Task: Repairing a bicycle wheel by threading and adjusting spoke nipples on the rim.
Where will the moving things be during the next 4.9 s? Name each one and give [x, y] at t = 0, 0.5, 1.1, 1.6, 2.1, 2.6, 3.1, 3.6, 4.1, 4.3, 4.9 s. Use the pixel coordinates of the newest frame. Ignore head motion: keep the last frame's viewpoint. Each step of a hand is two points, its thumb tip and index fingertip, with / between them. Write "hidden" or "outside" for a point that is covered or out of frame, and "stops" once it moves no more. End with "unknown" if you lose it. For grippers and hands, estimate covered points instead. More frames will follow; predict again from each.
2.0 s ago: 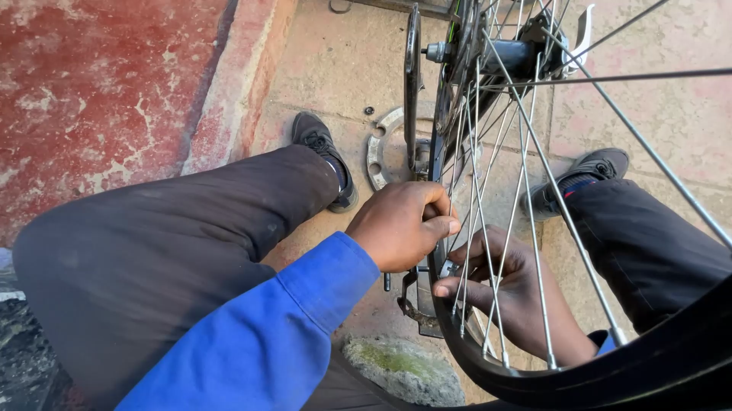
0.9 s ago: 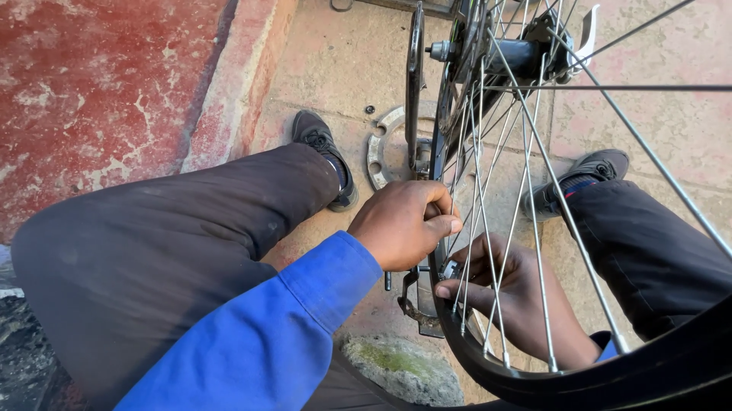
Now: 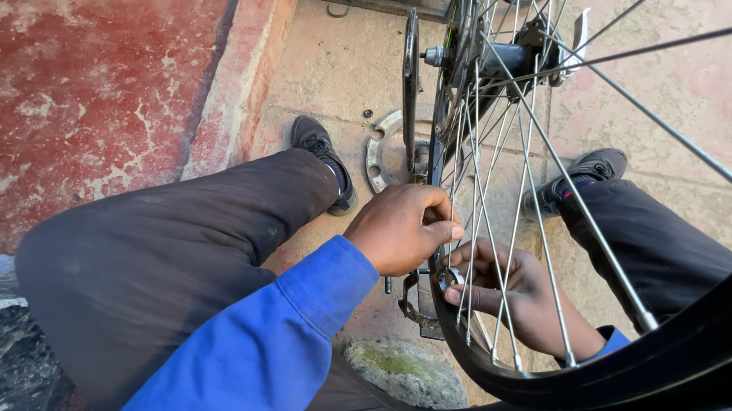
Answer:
black spoked bicycle wheel: [503, 60] [501, 61] [511, 55] [523, 48] [523, 48] [522, 48] [523, 50] [521, 52] [500, 63] stops
round silver spoke wrench: [452, 279] [455, 268] [500, 233] [501, 231] [501, 236] [497, 237] [495, 240] stops
left hand: [454, 229]/[446, 231] [447, 182]/[430, 184] [464, 186]/[455, 230] [463, 153]/[470, 194] [467, 156]/[471, 193] [468, 157]/[471, 196] [472, 161]/[471, 198] [461, 161]/[459, 200] [415, 245]/[399, 244] [409, 252]/[398, 253] [416, 266]/[406, 267]
right hand: [452, 298]/[449, 270] [454, 286]/[452, 262] [495, 243]/[501, 226] [494, 248]/[499, 226] [499, 252]/[497, 228] [493, 252]/[498, 240] [491, 250]/[490, 237] [490, 253]/[491, 240] [488, 254]/[491, 237] [490, 255]/[493, 236] [487, 257]/[491, 246]

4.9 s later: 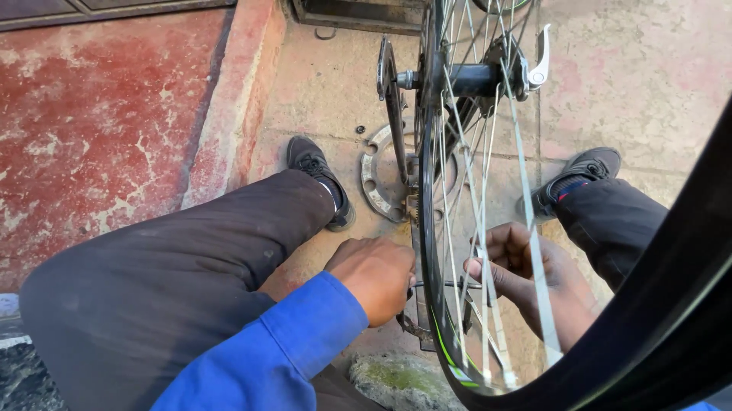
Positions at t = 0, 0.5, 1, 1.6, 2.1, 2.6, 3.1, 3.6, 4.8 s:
left hand: [406, 280]/[396, 282] [385, 276]/[395, 264] [396, 274]/[397, 272] [397, 259]/[407, 250] [420, 241]/[437, 238] [410, 217]/[436, 233] [406, 216]/[426, 216] [391, 270]/[397, 249] [419, 240]/[433, 252]
right hand: [473, 268]/[478, 257] [473, 271]/[476, 255] [470, 268]/[474, 258] [469, 271]/[474, 262] [471, 272]/[471, 250] [473, 270]/[473, 250] [479, 268]/[477, 250] stops

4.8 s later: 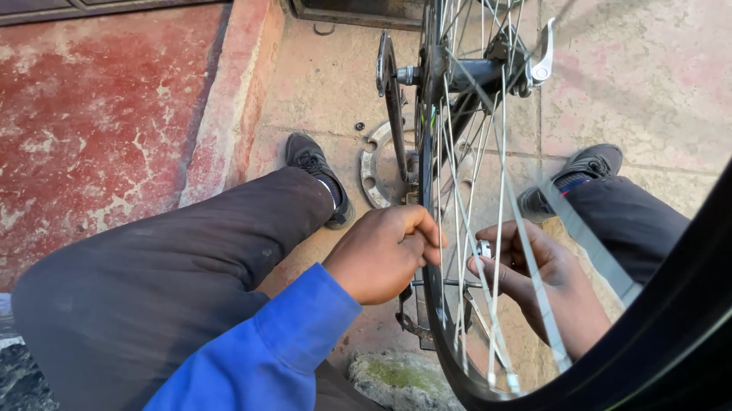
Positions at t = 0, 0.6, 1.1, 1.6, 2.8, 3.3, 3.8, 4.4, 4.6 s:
round silver spoke wrench: [483, 249] [482, 250] [494, 240] [517, 249] hidden hidden hidden hidden hidden
left hand: [419, 238]/[433, 250] [430, 238]/[475, 235] [413, 238]/[450, 246] [406, 223]/[430, 205] [459, 228]/[444, 240] [458, 214]/[467, 230] [458, 219]/[467, 229] [449, 215]/[452, 224] [442, 202]/[443, 215]
right hand: [479, 266]/[479, 244] [477, 266]/[483, 255] [484, 253]/[484, 240] [485, 248]/[487, 247] [479, 291]/[483, 282] [479, 291]/[476, 290] [476, 286]/[491, 304] [480, 304]/[489, 307] [479, 287]/[493, 278]

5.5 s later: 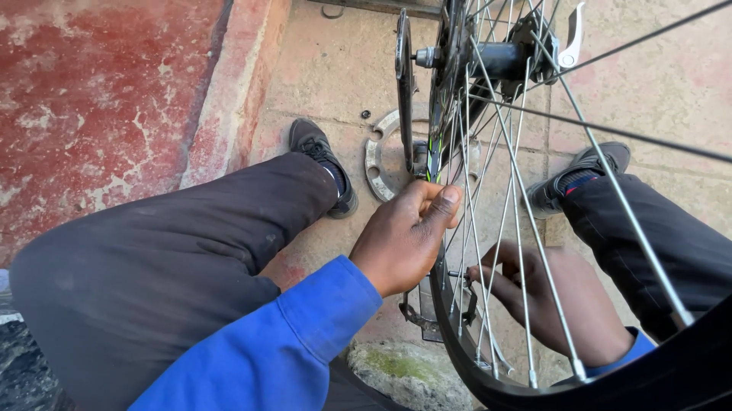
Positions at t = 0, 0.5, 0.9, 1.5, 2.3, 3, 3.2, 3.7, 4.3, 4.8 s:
round silver spoke wrench: hidden [542, 239] [527, 240] [514, 233] [511, 235] [502, 238] stops
left hand: [450, 194]/[449, 206] [464, 179]/[471, 223] [486, 198]/[492, 175] [444, 179]/[433, 164] [488, 222]/[477, 205] [447, 220]/[434, 201] [438, 215]/[436, 191] [432, 211]/[445, 187] [428, 214]/[465, 223] [459, 195]/[503, 185]
right hand: [475, 275]/[499, 284] [519, 258]/[515, 232] [522, 262]/[507, 234] [502, 246]/[500, 218] [498, 256]/[499, 227] [492, 253]/[493, 238] [494, 256]/[494, 232] [490, 257]/[489, 237] [491, 258]/[493, 245] [493, 257]/[490, 230]

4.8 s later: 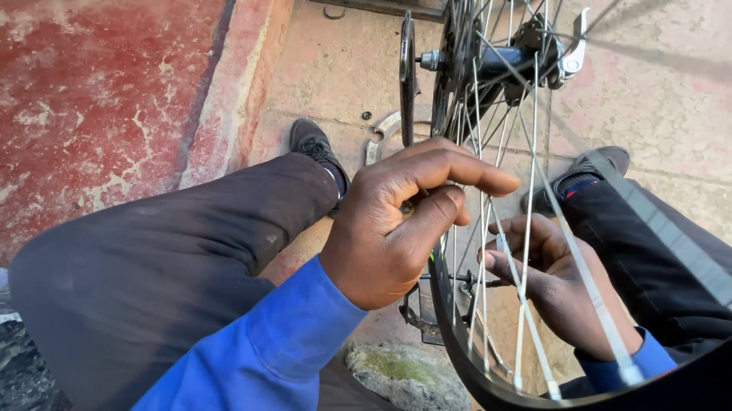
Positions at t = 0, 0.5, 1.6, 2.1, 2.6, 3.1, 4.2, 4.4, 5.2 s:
round silver spoke wrench: [501, 243] [500, 245] [496, 246] [494, 249] [493, 252] [493, 254] [457, 284] stops
left hand: [460, 200]/[503, 191] [468, 192]/[500, 181] [452, 232]/[468, 228] [504, 216]/[511, 223] [460, 241]/[455, 239] [434, 225]/[439, 208] [439, 230]/[448, 230] [439, 232]/[444, 237] [443, 231]/[442, 238]
right hand: [492, 261]/[489, 234] [487, 261]/[488, 239] [485, 268]/[488, 244] [490, 276]/[487, 246] [485, 273]/[484, 249] [480, 278]/[483, 248] [456, 302]/[446, 274] [469, 312]/[447, 274] [464, 308]/[455, 279]

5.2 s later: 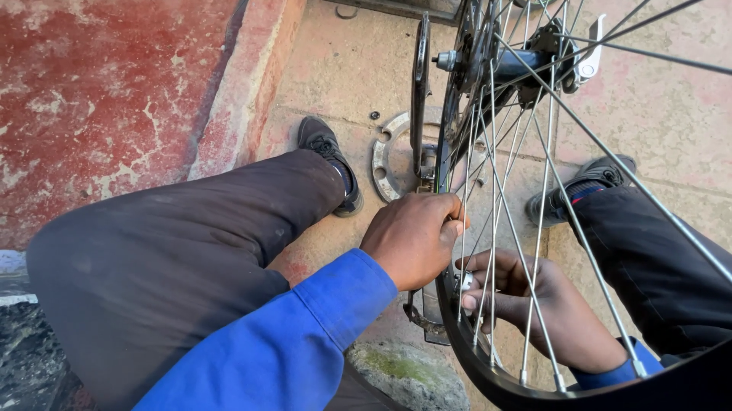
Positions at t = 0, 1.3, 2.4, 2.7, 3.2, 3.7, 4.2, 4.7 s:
black spoked bicycle wheel: [517, 66] [520, 70] [519, 66] [521, 64] [523, 65] [523, 62] [524, 65] [531, 74]
round silver spoke wrench: [464, 282] [464, 291] [513, 269] [524, 259] [546, 267] [540, 271] [526, 269] [513, 266]
left hand: [454, 226]/[453, 232] [456, 233]/[466, 209] [470, 234]/[466, 204] [479, 235]/[471, 206] [481, 232]/[478, 214] [482, 235]/[477, 210] [485, 244]/[473, 217] [487, 245]/[483, 223]
right hand: [472, 302]/[462, 274] [471, 306]/[456, 265] [513, 263]/[513, 244] [527, 255]/[537, 241] [544, 259]/[549, 233] [541, 265]/[543, 243] [538, 254]/[528, 243] [529, 279]/[515, 243]

